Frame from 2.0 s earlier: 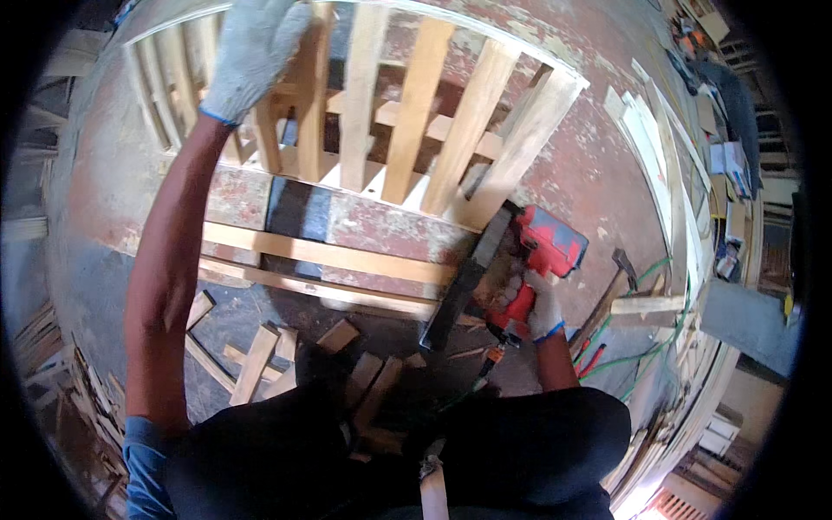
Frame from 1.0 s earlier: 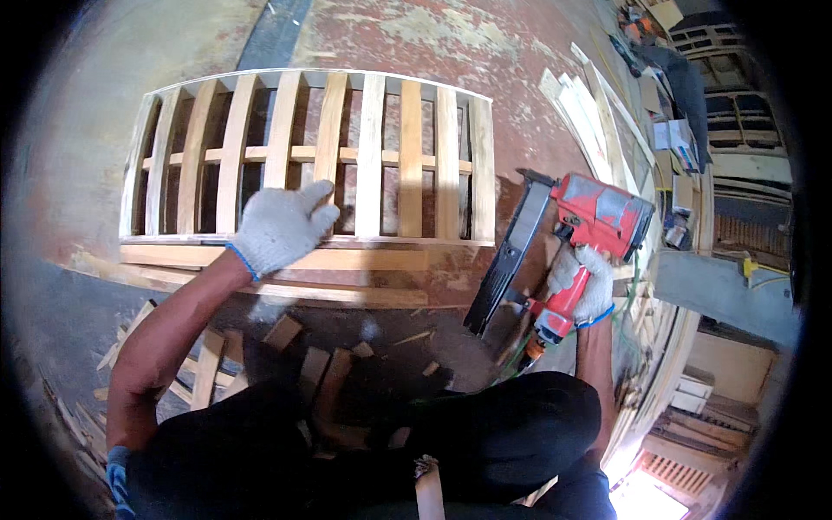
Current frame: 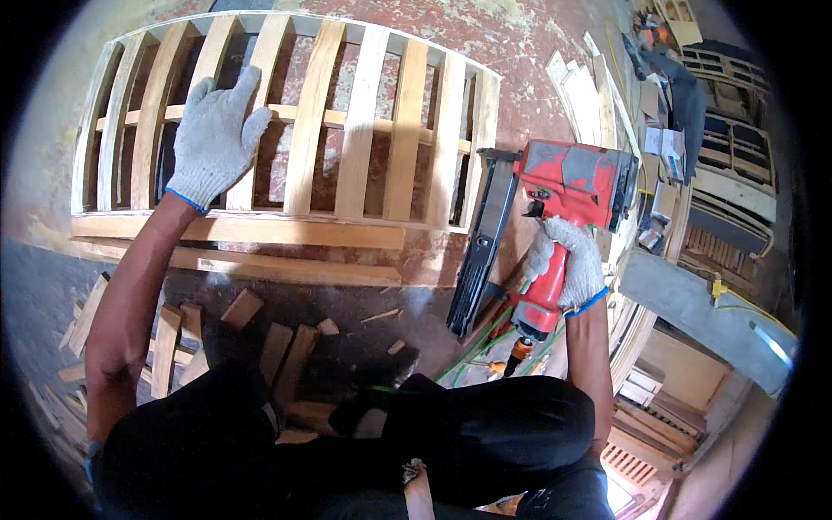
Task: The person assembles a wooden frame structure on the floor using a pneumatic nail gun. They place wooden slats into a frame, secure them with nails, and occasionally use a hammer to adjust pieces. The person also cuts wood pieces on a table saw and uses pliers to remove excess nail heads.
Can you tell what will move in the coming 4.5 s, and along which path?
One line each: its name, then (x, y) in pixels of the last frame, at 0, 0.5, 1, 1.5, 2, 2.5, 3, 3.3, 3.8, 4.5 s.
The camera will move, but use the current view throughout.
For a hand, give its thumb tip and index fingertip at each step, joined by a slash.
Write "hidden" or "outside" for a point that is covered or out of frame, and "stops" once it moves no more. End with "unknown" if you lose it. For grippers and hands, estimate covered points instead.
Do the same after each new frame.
slatted wooden frame: (286, 114) (286, 114) (286, 114) (286, 114) (286, 114) (286, 114) (286, 114) (286, 114) (286, 114) (264, 113)
red pneumatic nail gun: (556, 208) (557, 199) (555, 197) (544, 193) (531, 186) (507, 172) (474, 153) (465, 144) (416, 121) (483, 161)
left hand: (262, 109)/(256, 66) (261, 110)/(256, 66) (262, 112)/(255, 70) (261, 111)/(252, 69) (264, 109)/(253, 74) (270, 108)/(259, 80) (269, 110)/(258, 75) (271, 107)/(260, 73) (250, 93)/(250, 76) (148, 141)/(144, 123)
right hand: (553, 219)/(552, 241) (550, 216)/(549, 229) (544, 217)/(543, 230) (544, 209)/(544, 228) (520, 205)/(526, 235) (495, 196)/(496, 219) (471, 183)/(476, 207) (454, 173)/(461, 197) (408, 155)/(422, 191) (472, 194)/(482, 221)

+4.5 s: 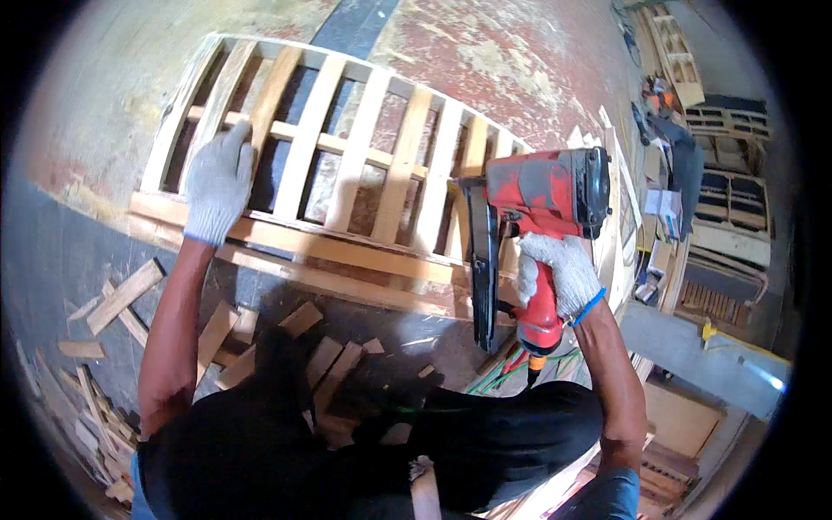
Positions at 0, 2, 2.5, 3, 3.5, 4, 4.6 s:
slatted wooden frame: (351, 151) (455, 181) (437, 178) stops
red pneumatic nail gun: (533, 218) (531, 203) (504, 189) (478, 181) (437, 166) (428, 165) (376, 147)
left hand: (251, 146)/(246, 127) (321, 152)/(304, 137) (322, 151)/(310, 133) (324, 152)/(318, 133) (319, 151)/(319, 132) (331, 171)/(317, 166) (326, 188)/(308, 170)
right hand: (524, 240)/(529, 258) (522, 222)/(526, 237) (496, 216)/(501, 221) (472, 209)/(476, 220) (434, 197)/(441, 205) (429, 198)/(435, 210) (387, 183)/(397, 201)

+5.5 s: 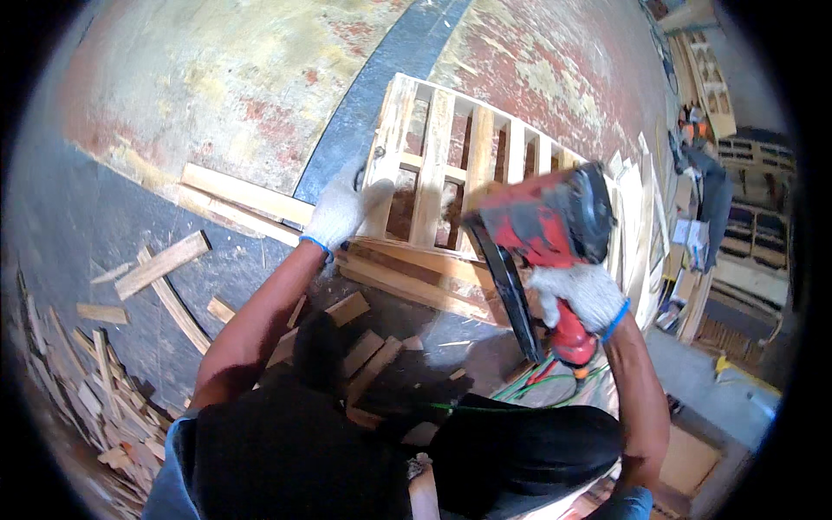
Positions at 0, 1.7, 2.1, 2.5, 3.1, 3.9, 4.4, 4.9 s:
slatted wooden frame: (501, 185) (449, 171) (563, 98) (481, 148) stops
red pneumatic nail gun: (539, 240) (540, 386) stops
long pale plank with a knot: (341, 260) (341, 260) (341, 260) (341, 260) (367, 268) (482, 200) (455, 194) (438, 195)
left hand: (384, 183)/(373, 160) (306, 101)/(289, 100) (222, 35)/(206, 20) (285, 227)/(288, 194) (287, 246)/(299, 232) (450, 179)/(424, 172) (457, 181)/(439, 177) (425, 182)/(416, 177)
right hand: (535, 284)/(538, 298) (594, 257)/(578, 246) (662, 268)/(645, 250) (539, 306)/(535, 305) (469, 308)/(479, 306) (539, 220)/(537, 222) (539, 218)/(538, 218) (526, 217)/(521, 212)

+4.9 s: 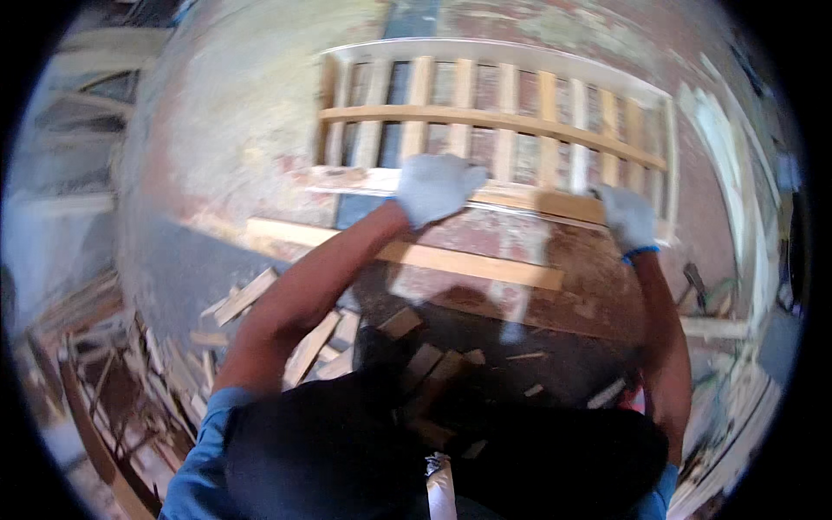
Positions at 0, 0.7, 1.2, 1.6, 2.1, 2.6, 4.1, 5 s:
red pneumatic nail gun: (629, 399) (629, 399) (629, 399) (629, 399) (629, 399) (627, 408) (659, 336) (660, 333)
long pale plank with a knot: (494, 195) (515, 201) (480, 220) (490, 220) (476, 223) (460, 225) (465, 225) (468, 226)
left hand: (465, 185)/(459, 182) (518, 222)/(521, 180) (535, 260)/(540, 213) (539, 261)/(544, 216) (547, 265)/(538, 225) (515, 265)/(519, 219) (502, 264)/(511, 214) (502, 262)/(510, 214)
right hand: (602, 197)/(598, 192) (591, 197)/(594, 211) (549, 227)/(548, 233) (550, 223)/(558, 239) (648, 373)/(662, 368) (616, 420)/(614, 418) (669, 350)/(643, 339) (671, 348)/(649, 341)

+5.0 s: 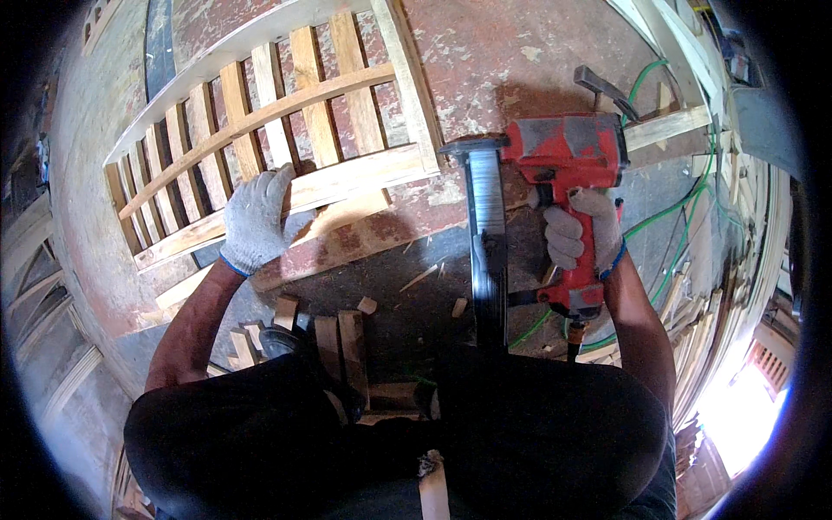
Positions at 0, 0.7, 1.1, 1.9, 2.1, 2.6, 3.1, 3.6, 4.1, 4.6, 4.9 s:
slatted wooden frame: (254, 121) (254, 121) (254, 121) (254, 121) (254, 121) (254, 121) (254, 121) (273, 187) (277, 198) stops
long pale plank with a knot: (279, 199) (265, 276) (265, 276) (265, 276) (265, 276) (265, 276) (265, 276) (263, 276) (272, 278) stops
long tan wooden plank: (283, 239) (283, 239) (272, 253) (261, 267) (244, 170) (262, 145) (261, 140) (257, 127) (269, 119) stops
left hand: (309, 215)/(286, 168) (315, 291)/(313, 261) (275, 265)/(265, 236) (269, 306)/(281, 269) (232, 248)/(230, 196) (219, 148)/(241, 142) (219, 148)/(235, 139) (217, 131)/(241, 113) (220, 118)/(234, 106) stops
right hand: (581, 188)/(543, 195) (583, 182)/(577, 188) (450, 157)/(452, 134) (407, 295)/(411, 281) (402, 217)/(416, 214) (404, 151)/(396, 141) (402, 140)/(407, 142) (384, 105)/(386, 104) (470, 146)/(470, 141) (533, 221)/(537, 210) (407, 217)/(452, 179)

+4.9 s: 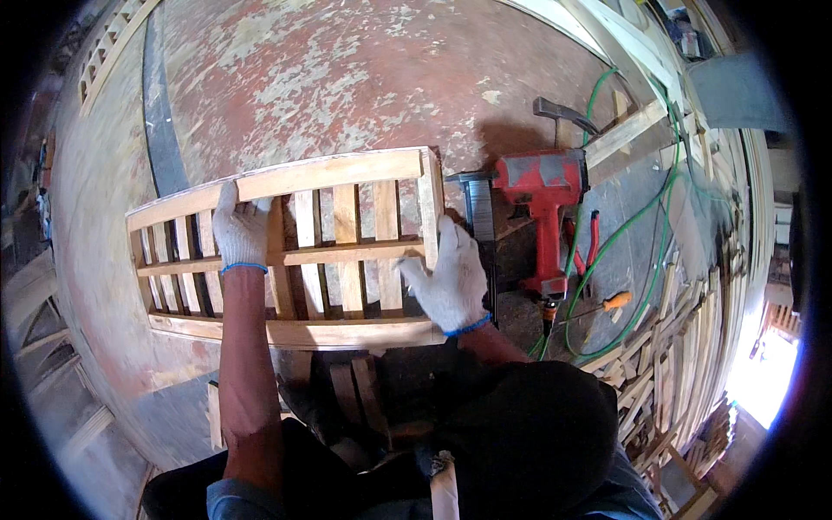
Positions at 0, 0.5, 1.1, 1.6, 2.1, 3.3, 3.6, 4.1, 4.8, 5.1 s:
slatted wooden frame: (279, 257) (277, 242) (278, 243) (278, 247) (275, 247) (267, 246) (266, 250) (272, 247) stops
red pneumatic nail gun: (533, 199) (533, 199) (535, 198) (593, 248) (612, 303) (602, 301) stops
long tan wooden plank: (266, 183) (258, 166) (259, 166) (256, 172) (254, 168) (248, 174) (244, 175) (249, 174) (257, 167) (256, 170)
wooden-handled claw hammer: (560, 140) (560, 140) (560, 140) (560, 140) (560, 140) (489, 165) (487, 169) (501, 168) (481, 194) (473, 202)
left hand: (230, 183)/(236, 175) (219, 173)/(231, 164) (217, 178)/(221, 167) (216, 181)/(226, 171) (213, 174)/(221, 167) (227, 170)/(236, 159) (226, 173)/(236, 162) (217, 176)/(226, 166) (222, 174)/(226, 166) (225, 173)/(230, 166)
right hand: (407, 262)/(441, 223) (419, 224)/(436, 193) (530, 234)/(537, 227) (578, 284)/(577, 280) (604, 329)/(611, 324) (490, 267)/(491, 264) (494, 273)/(491, 268) (489, 283)/(494, 280) (484, 283)/(491, 284) (479, 288)/(486, 283)

